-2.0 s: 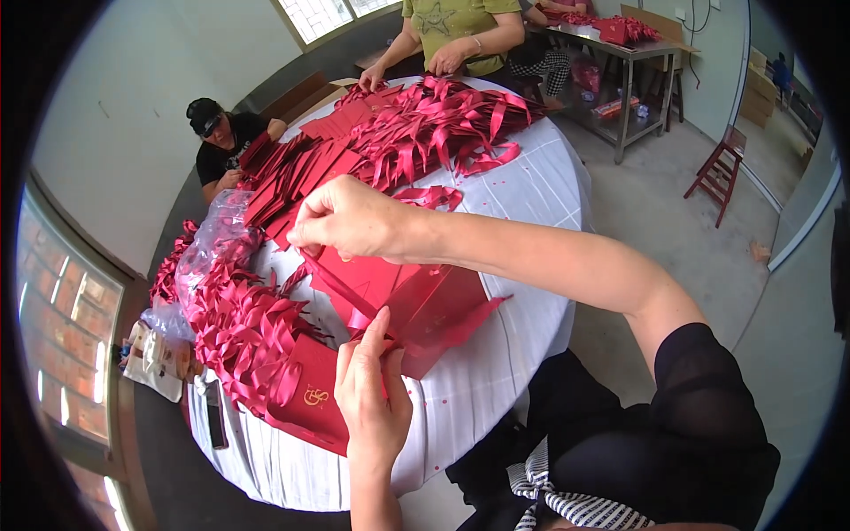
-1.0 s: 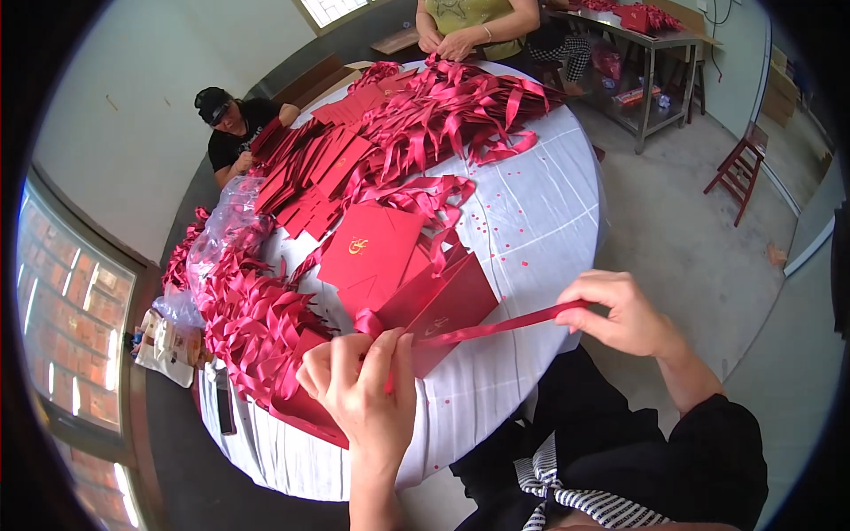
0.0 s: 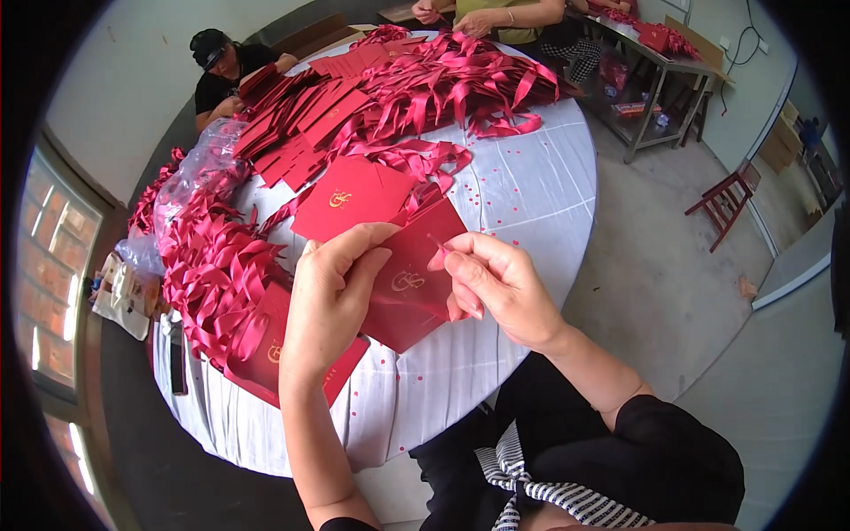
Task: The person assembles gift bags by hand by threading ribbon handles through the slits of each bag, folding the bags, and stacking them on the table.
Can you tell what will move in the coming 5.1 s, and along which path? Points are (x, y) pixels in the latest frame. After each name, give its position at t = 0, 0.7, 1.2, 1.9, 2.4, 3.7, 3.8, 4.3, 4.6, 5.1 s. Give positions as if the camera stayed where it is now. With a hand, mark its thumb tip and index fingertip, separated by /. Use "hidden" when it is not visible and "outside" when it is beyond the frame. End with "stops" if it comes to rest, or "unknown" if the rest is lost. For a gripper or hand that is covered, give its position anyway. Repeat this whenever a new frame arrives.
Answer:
red gift bag with gold logo: (409, 279) (426, 284) (420, 285) (438, 294) (440, 299) (441, 286) stops
pink satin ribbon: (458, 295) (468, 270) (451, 265) (494, 317) (487, 324) (413, 198) (407, 200) (416, 182) (433, 174) (441, 176)
left hand: (382, 254)/(390, 236) (402, 269)/(415, 241) (397, 275)/(417, 236) (418, 296)/(429, 282) (413, 290)/(428, 273) (424, 277)/(417, 276) (421, 278)/(414, 276) (427, 276)/(418, 283) (430, 282)/(421, 288) (430, 294)/(425, 297)
right hand: (451, 253)/(433, 268) (446, 261)/(453, 274) (442, 260)/(452, 261) (448, 260)/(457, 254) (443, 271)/(447, 255) (409, 125)/(447, 180) (420, 137)/(450, 201) (408, 224)/(391, 232) (422, 160)/(397, 189) (440, 148)/(410, 165)

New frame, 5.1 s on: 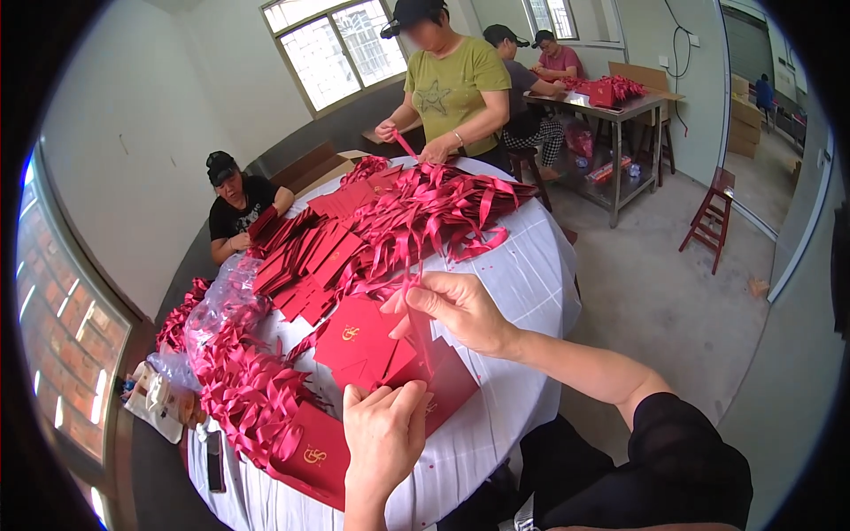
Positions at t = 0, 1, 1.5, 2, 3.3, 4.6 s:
red gift bag with gold logo: (433, 388) (427, 398) (418, 433) (361, 463) (347, 456) (336, 454)
pink satin ribbon: (414, 312) (420, 301) (385, 347) (328, 397) hidden hidden
red gift bag with gold logo: (359, 339) (359, 339) (359, 339) (359, 339) (354, 323) (448, 349)
left hand: (423, 397)/(419, 400) (328, 409)/(346, 413) (364, 437)/(382, 426) (291, 457)/(304, 449) (344, 415)/(316, 385) (322, 463)/(279, 428)
right hand: (409, 293)/(392, 307) (412, 325)/(408, 332) (378, 373)/(374, 370) (325, 417)/(321, 409) (401, 300)/(398, 297) (500, 335)/(495, 335)

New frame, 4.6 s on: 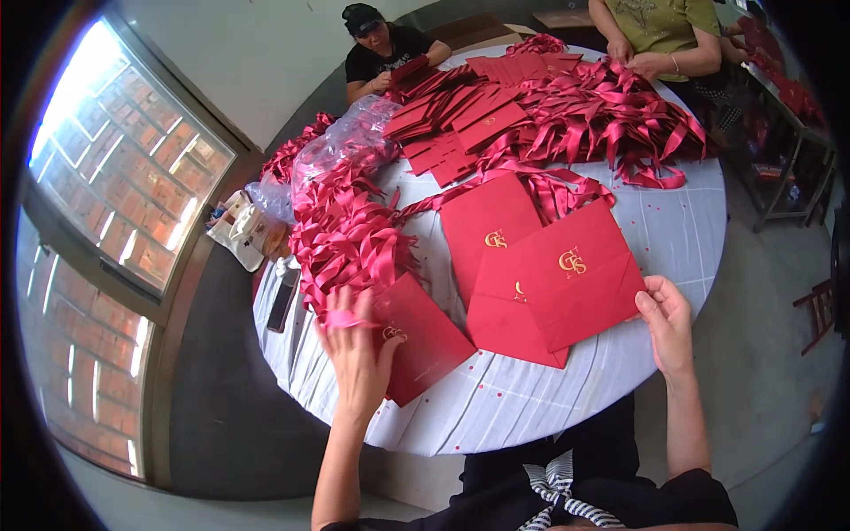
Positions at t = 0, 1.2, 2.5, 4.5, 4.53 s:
red gift bag with gold logo: (412, 339) (347, 316) (372, 310) (366, 319) (366, 319)
red gift bag with gold logo: (578, 275) (565, 280) (574, 284) (490, 352) (492, 352)
stack of red gift bags with ribbon handles: (359, 272) (336, 256) stops
left hand: (392, 342)/(362, 295) (324, 306)/(315, 295) (380, 324)/(335, 260) (466, 375)/(474, 364) (465, 374)/(471, 364)
right hand: (639, 292)/(633, 288) (625, 304)/(624, 298) (636, 299)/(632, 293) (532, 377)/(511, 358) (532, 376)/(511, 358)

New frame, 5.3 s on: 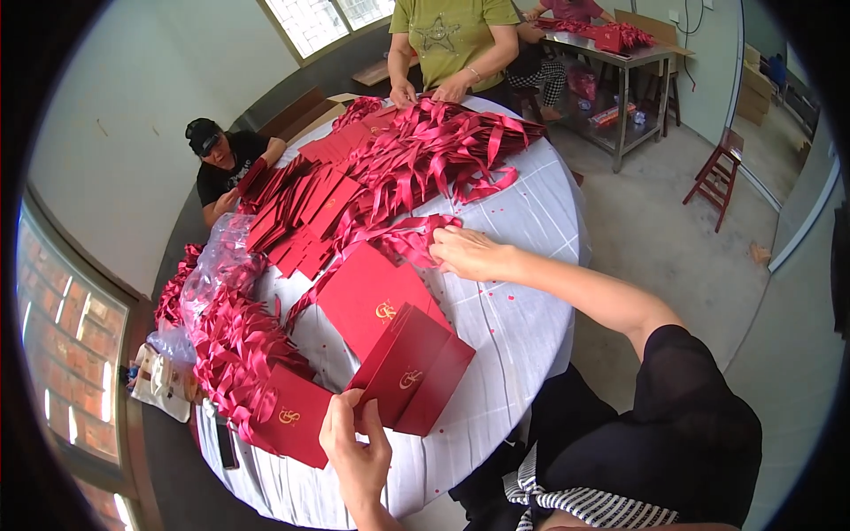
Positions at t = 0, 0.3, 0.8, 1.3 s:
pink satin ribbon: (428, 246) (459, 269) (457, 271) (474, 258)
right hand: (444, 267)/(437, 257) (504, 278)/(507, 268) (500, 250)/(486, 243) (454, 270)/(463, 261)

